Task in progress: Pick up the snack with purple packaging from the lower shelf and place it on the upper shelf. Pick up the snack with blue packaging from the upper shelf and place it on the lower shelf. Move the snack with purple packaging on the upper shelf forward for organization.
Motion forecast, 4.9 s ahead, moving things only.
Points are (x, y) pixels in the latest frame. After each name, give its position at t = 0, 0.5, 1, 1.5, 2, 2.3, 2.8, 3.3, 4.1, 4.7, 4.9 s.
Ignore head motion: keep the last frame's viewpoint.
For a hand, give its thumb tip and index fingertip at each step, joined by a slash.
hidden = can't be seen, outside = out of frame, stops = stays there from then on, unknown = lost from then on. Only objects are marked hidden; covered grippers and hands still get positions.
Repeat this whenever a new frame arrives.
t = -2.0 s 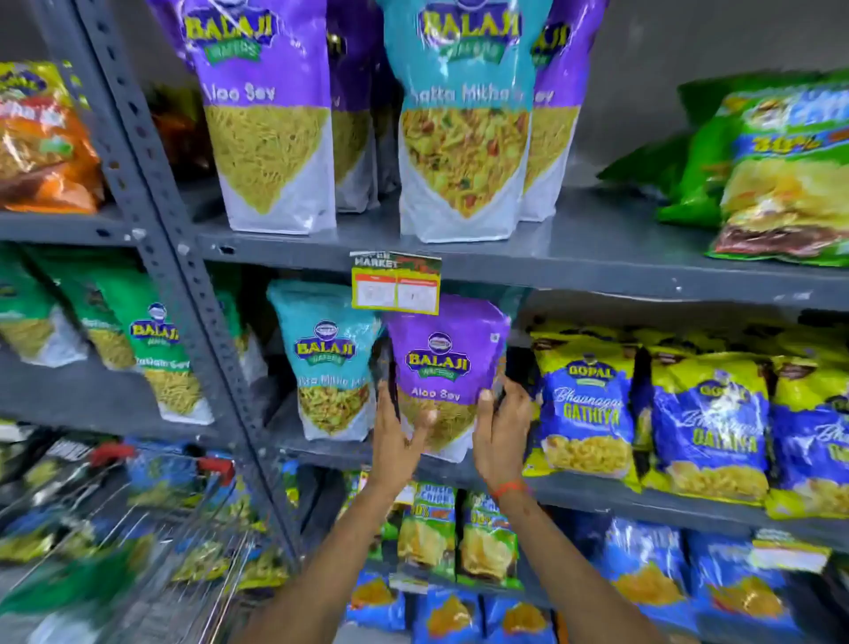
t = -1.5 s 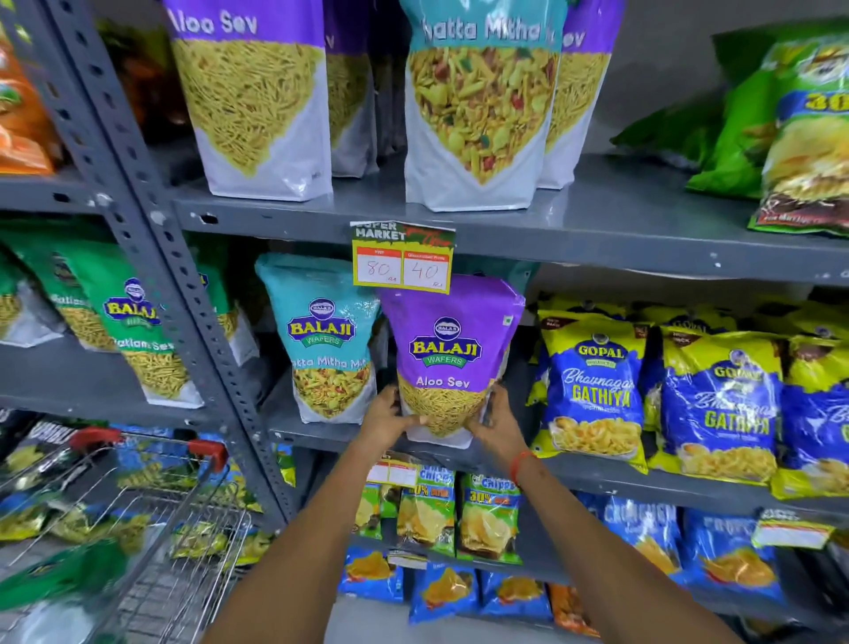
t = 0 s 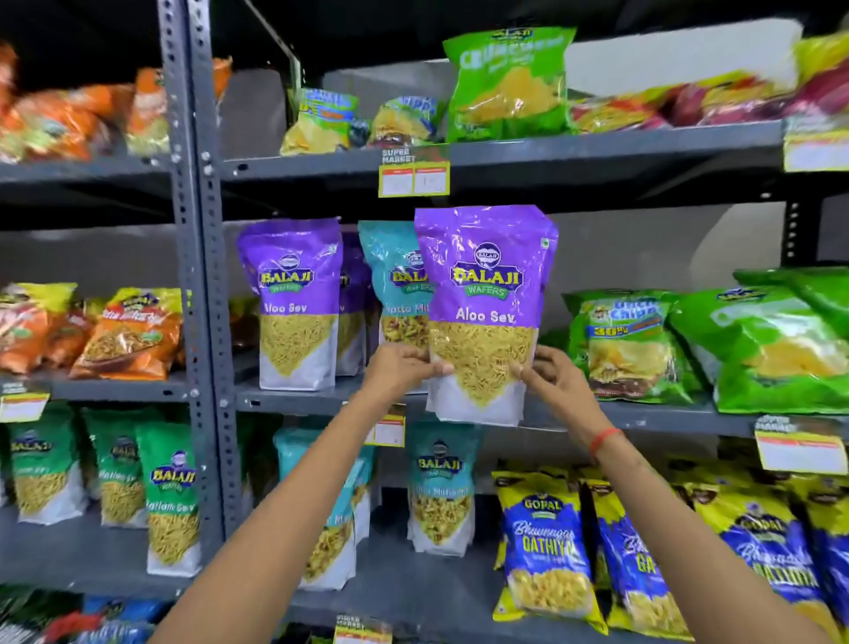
purple Balaji Aloo Sev pouch: (484, 313) (500, 308) stops
teal Balaji Khatta Mitha pouch: (401, 303) (401, 303) (401, 303) (392, 291) (342, 299) (353, 341) (402, 496) (441, 515) (440, 524) stops
left hand: (455, 372)/(439, 378) (477, 359)/(465, 359) (438, 340)/(388, 316) (418, 349)/(390, 348) (361, 373)/(344, 360) (352, 431)/(340, 406) (402, 562)/(381, 525) (430, 573)/(415, 552) (412, 501)/(396, 498) (494, 361)/(460, 334) (490, 374)/(466, 358)
right hand: (513, 368)/(521, 352) (530, 351)/(536, 337) (493, 343)/(504, 323) (433, 360)/(443, 334) (389, 364)/(386, 349) (391, 420)/(390, 401) (422, 568)/(425, 528) (457, 575)/(460, 545) (468, 493)/(476, 481) (523, 335)/(551, 325) (518, 351)/(528, 340)

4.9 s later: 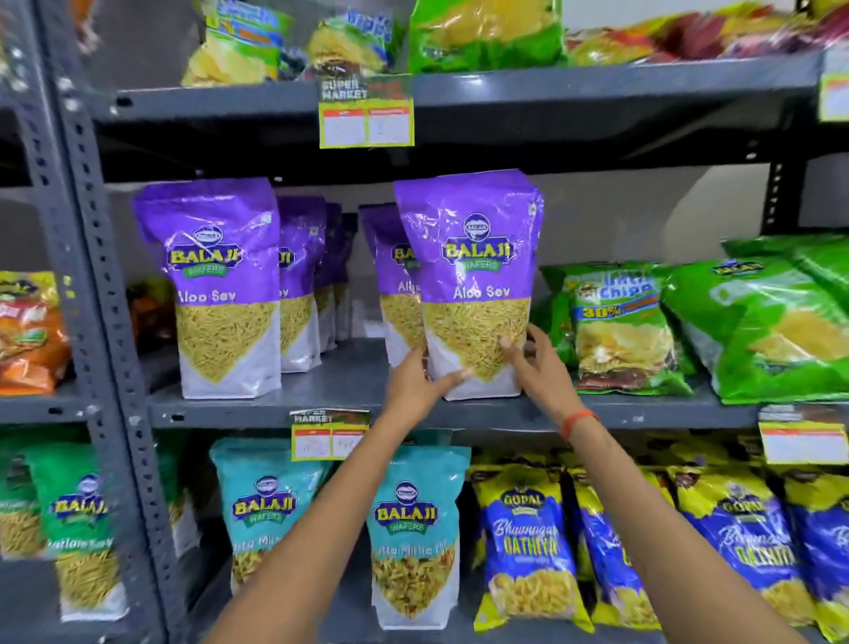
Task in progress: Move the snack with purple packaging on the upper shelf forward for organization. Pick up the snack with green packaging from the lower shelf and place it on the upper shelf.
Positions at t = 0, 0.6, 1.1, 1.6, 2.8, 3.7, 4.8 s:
purple Balaji Aloo Sev pouch: (476, 285) (412, 287) (412, 285) (429, 292) stops
green and yellow Uncle Chipps bag: (624, 331) (624, 331) (624, 331) (624, 331) (591, 304) (445, 45) outside
left hand: (469, 371)/(439, 350) (408, 373)/(389, 368) (406, 371)/(396, 361) (505, 337)/(452, 296) (588, 350)/(569, 334) (425, 111)/(419, 98) outside/(263, 10)
right hand: (500, 341)/(511, 326) (433, 362)/(450, 337) (438, 361)/(457, 338) (553, 327)/(558, 310) (634, 336)/(647, 305) (598, 83)/(590, 91) (572, 77)/(581, 59)

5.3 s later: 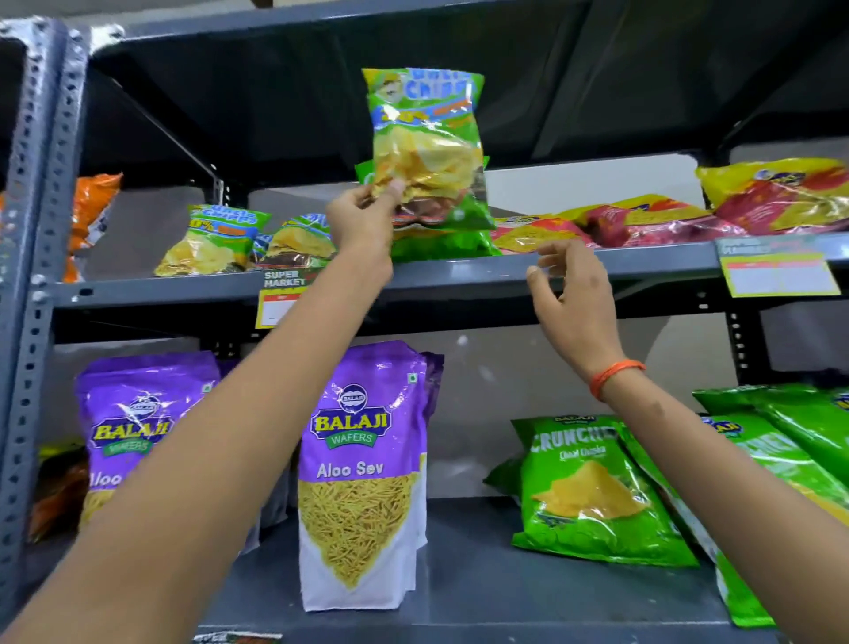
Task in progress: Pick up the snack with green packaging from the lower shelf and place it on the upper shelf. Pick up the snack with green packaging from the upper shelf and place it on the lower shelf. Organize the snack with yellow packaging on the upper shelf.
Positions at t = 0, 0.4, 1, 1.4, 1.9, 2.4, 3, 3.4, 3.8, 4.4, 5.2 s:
green and yellow Uncle Chipps bag: (427, 150) (543, 178) (550, 203) stops
green Balaji Crunchem bag: (444, 239) (444, 239) (444, 239) (444, 239) (421, 209) (395, 163) (446, 379) (564, 473) (590, 478) (599, 495) (599, 495)
left hand: (404, 179)/(389, 190) (525, 202)/(499, 214) (506, 219)/(499, 215) (442, 195)/(380, 155) (385, 231)/(358, 254) (359, 199)/(330, 203) (393, 481)/(366, 450) (545, 568)/(512, 545) (577, 575)/(528, 529) (536, 322)/(518, 306) (545, 225)/(497, 221)
right hand: (534, 267)/(538, 252) (625, 265)/(628, 251) (640, 270)/(644, 253) (527, 245)/(538, 229) (465, 234)/(483, 222) (458, 226)/(464, 195) (519, 462)/(530, 410) (632, 551)/(631, 500) (654, 549)/(671, 495) (593, 313)/(596, 282) (579, 253)/(594, 235)

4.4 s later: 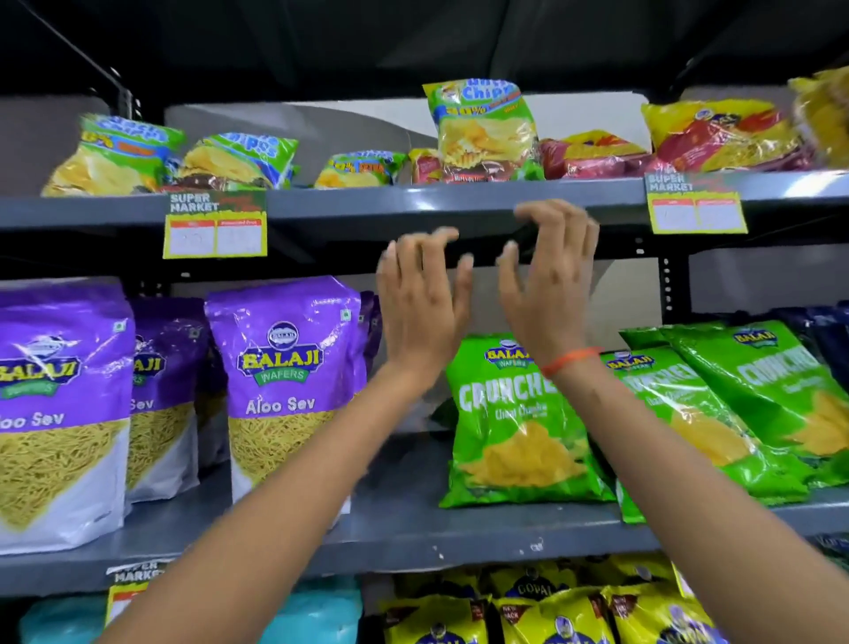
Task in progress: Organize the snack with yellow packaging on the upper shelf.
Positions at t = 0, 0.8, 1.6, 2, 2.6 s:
green and yellow Uncle Chipps bag: (484, 131) (483, 132) (322, 140) (336, 143) (349, 142)
left hand: (462, 253)/(447, 237) (482, 153)/(434, 149) (309, 175)/(256, 155) (293, 189)/(282, 192) (306, 188)/(293, 187)
right hand: (517, 244)/(522, 212) (513, 184)/(530, 166) (502, 175)/(526, 189) stops

